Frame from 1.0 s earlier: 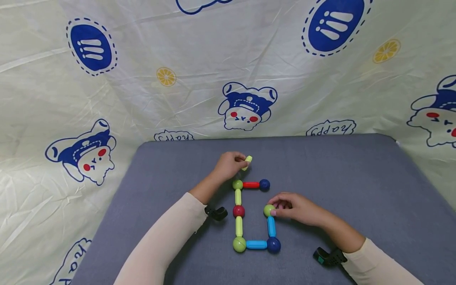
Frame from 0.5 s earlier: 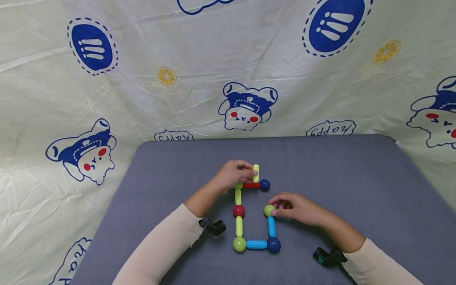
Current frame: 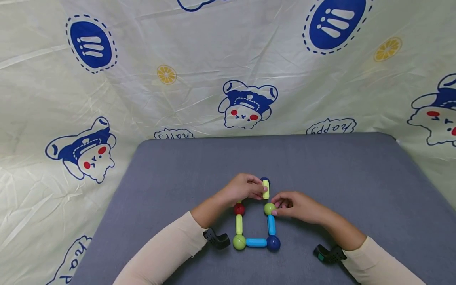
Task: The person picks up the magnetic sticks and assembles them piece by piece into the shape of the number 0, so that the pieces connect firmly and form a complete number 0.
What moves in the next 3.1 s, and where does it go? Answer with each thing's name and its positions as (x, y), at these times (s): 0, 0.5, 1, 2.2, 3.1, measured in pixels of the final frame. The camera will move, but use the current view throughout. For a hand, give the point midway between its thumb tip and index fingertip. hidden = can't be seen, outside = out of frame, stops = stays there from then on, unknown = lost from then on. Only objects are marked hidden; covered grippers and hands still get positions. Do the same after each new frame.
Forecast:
multicolored magnetic stick and ball assembly: (255, 214) (255, 214) (255, 214) (254, 213) (254, 204)
left hand: (274, 188) (276, 193) (276, 197) (251, 200) (250, 198)
right hand: (278, 207) (278, 208) (279, 208) (275, 205) (275, 199)

